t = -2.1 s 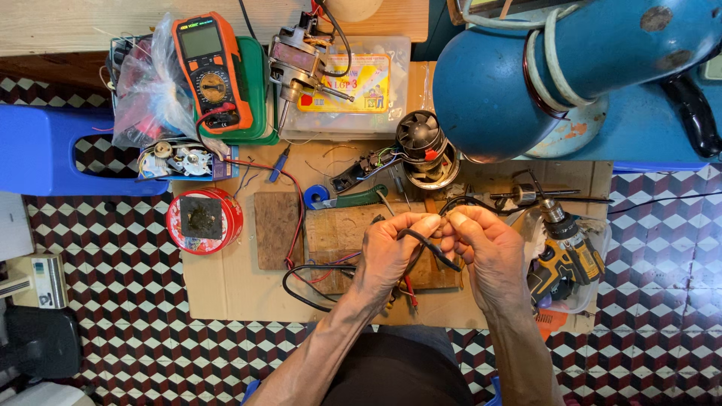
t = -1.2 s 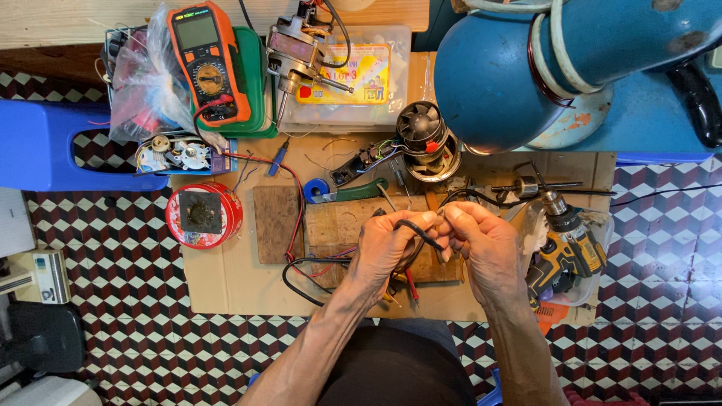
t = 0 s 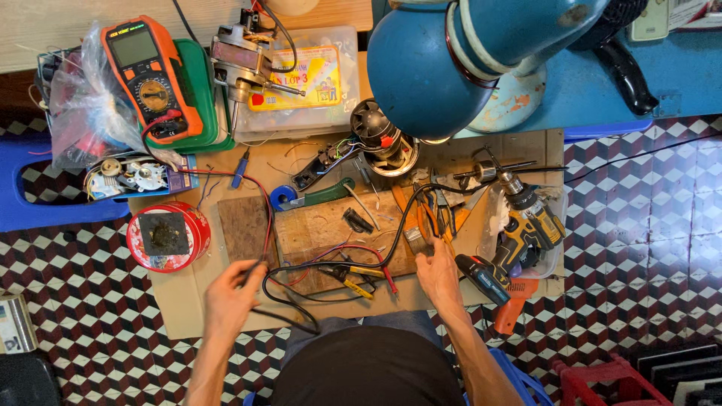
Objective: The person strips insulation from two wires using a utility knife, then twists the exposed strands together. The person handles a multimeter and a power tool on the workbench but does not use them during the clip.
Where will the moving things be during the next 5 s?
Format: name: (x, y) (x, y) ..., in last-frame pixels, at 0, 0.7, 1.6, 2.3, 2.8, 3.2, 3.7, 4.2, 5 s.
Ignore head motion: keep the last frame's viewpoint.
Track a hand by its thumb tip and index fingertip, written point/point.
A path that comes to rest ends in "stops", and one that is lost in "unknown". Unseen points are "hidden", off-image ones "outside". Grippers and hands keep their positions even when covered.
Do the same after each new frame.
green-handled utility knife: (319, 196) (319, 196) (299, 195) (355, 298) (378, 289) (403, 287) (397, 305) (404, 296) (394, 309)
black power cord: (269, 276) (249, 283) stops
pair of thin red and blue wires: (336, 248) (336, 248) (302, 257) (334, 242) (350, 216) (368, 225) (365, 235) (364, 230) (361, 242)
left hand: (261, 267)/(261, 262) (203, 290)/(211, 282) (268, 274)/(283, 271) (304, 257)/(317, 259) (344, 239)/(355, 237) (363, 243)/(377, 243) (356, 264)/(370, 255) (348, 257)/(363, 238) (351, 266)/(367, 257)
right hand: (419, 251)/(432, 235) (461, 200)/(468, 197) (312, 195)/(305, 183) (360, 261)/(352, 259) (367, 249)/(351, 220) (384, 248)/(365, 233) (376, 260)/(359, 251) (394, 249)/(379, 217) (375, 265)/(354, 247)

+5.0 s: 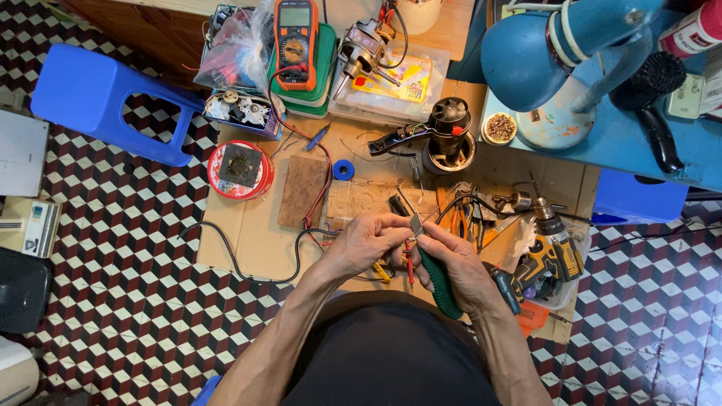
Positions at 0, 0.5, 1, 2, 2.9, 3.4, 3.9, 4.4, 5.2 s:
green-handled utility knife: (435, 272) (434, 274) (437, 274) (434, 274) (433, 274) (456, 263) (454, 264) (471, 259) (460, 257)
pair of thin red and blue wires: (406, 232) (405, 235) (404, 234) (406, 236) (404, 236) (399, 235) (416, 238) (452, 233) (445, 206)
left hand: (408, 229)/(419, 232) (402, 237)/(418, 233) (400, 235)/(413, 223) (402, 237)/(412, 230) (398, 245)/(410, 237) (392, 246)/(399, 225) (405, 245)/(417, 237) (447, 233)/(449, 238) (443, 205)/(446, 204)
right hand: (425, 238)/(408, 224) (425, 240)/(409, 220) (423, 242)/(415, 217) (423, 241)/(409, 220) (422, 240)/(408, 220) (452, 227)/(438, 206) (445, 222)/(437, 225) (472, 218)/(469, 222) (458, 219)/(455, 200)

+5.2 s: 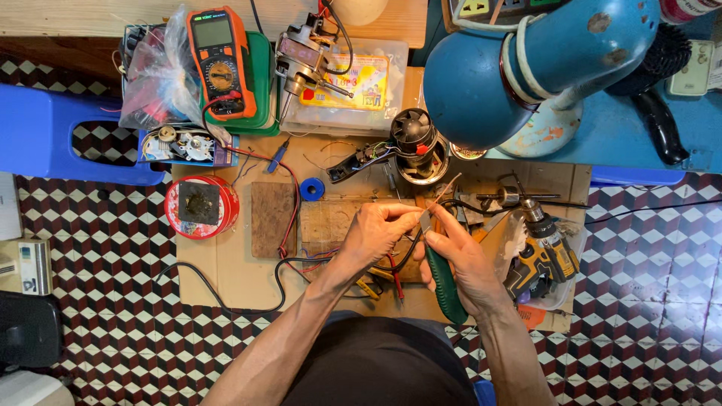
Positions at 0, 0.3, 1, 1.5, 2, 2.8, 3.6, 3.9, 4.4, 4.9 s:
pair of thin red and blue wires: (420, 215) (412, 220) (408, 231) (408, 234) (408, 235) (406, 237) (405, 241) (405, 241) (403, 244) (406, 238)
left hand: (417, 216)/(422, 210) (410, 220)/(416, 215) (406, 228)/(410, 225) (404, 231)/(407, 234) (403, 233)/(409, 230) (400, 237)/(408, 234) (394, 245)/(412, 238) (393, 251)/(416, 238) (394, 258)/(420, 238) (403, 238)/(407, 239)
right hand: (433, 234)/(431, 204) (426, 232)/(414, 208) (423, 235)/(415, 215) (423, 235)/(407, 227) (424, 236)/(414, 217) (423, 236)/(408, 224) (423, 238)/(407, 225) (424, 239)/(409, 225) (424, 240)/(407, 226) (420, 237)/(405, 233)

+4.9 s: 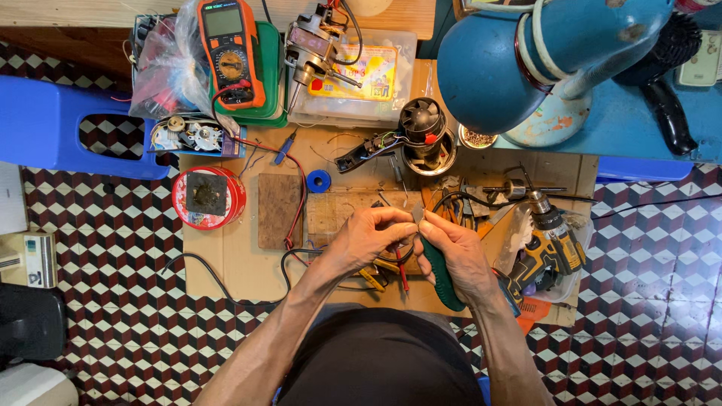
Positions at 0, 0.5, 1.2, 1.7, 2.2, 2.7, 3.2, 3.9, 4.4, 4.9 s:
green-handled utility knife: (437, 262) (438, 260) (438, 260) (437, 263) (438, 259) (440, 258) (439, 260) (439, 260) (434, 253) (440, 239)
left hand: (411, 227)/(415, 229) (410, 229)/(419, 233) (407, 233)/(420, 230) (403, 239)/(418, 233) (415, 224)/(422, 226) (416, 228)/(425, 226) (415, 228)/(423, 224) (416, 229)/(425, 218) (404, 225)/(418, 220) (407, 224)/(419, 216)
right hand: (427, 226)/(412, 224) (429, 225)/(414, 221) (430, 225)/(414, 216) (428, 228)/(412, 220) (429, 220)/(413, 219) (431, 221)/(416, 210) (430, 221)/(415, 226) (430, 222)/(414, 213) (421, 222)/(418, 209) (418, 234)/(436, 209)

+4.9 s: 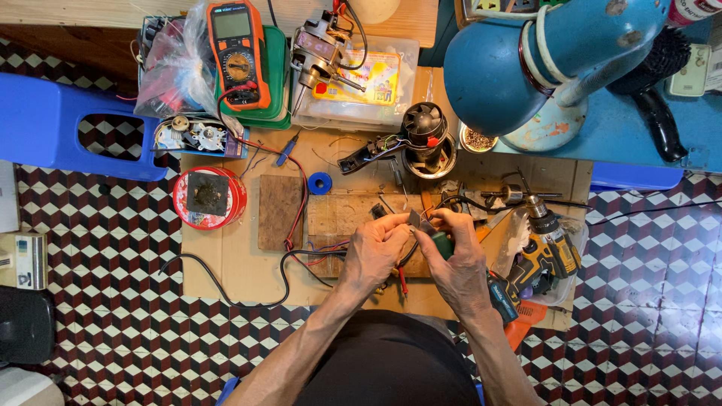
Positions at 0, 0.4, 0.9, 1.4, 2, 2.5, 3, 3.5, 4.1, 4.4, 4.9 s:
green-handled utility knife: (440, 241) (442, 262) (444, 265) (444, 265) (450, 268) (448, 269) (449, 269) (450, 267) (440, 278) stops
pair of thin red and blue wires: (410, 227) (418, 222) (418, 225) (426, 222) (425, 227) (425, 227) (425, 228) (425, 227) (418, 228) stops
left hand: (408, 226)/(419, 219) (414, 226)/(428, 218) (409, 227)/(422, 220) (418, 224)/(422, 220) (416, 226)/(425, 225) (420, 226)/(422, 226) (419, 228)/(423, 230) (418, 227)/(426, 227) (418, 228)/(426, 227) (419, 231)/(426, 229) (417, 230)/(422, 237)
right hand: (419, 236)/(436, 211) (442, 229)/(430, 215) (454, 225)/(435, 224) (443, 231)/(426, 218) (457, 230)/(435, 223) (448, 233)/(429, 228) (455, 230)/(437, 229) (454, 228)/(435, 222) (423, 250)/(426, 222) stops

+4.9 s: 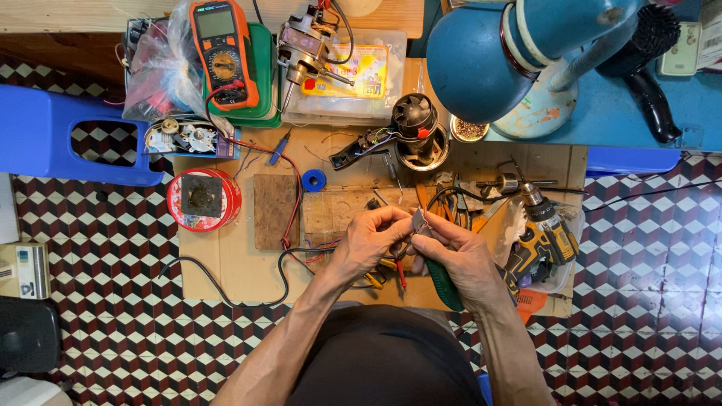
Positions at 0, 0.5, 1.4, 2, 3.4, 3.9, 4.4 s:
green-handled utility knife: (437, 265) (434, 266) (430, 262) (432, 261) (438, 264) (429, 238) (426, 238)
left hand: (410, 221)/(417, 228) (408, 221)/(415, 227) (405, 230)/(413, 229) (405, 229)/(417, 229) (408, 236)/(426, 224) (405, 230)/(420, 215) (411, 218)/(416, 212)
right hand: (421, 241)/(416, 212) (426, 231)/(412, 212) (422, 229)/(409, 215) (425, 229)/(411, 215) (429, 228)/(415, 215) (431, 223)/(429, 210) (427, 222)/(422, 203)

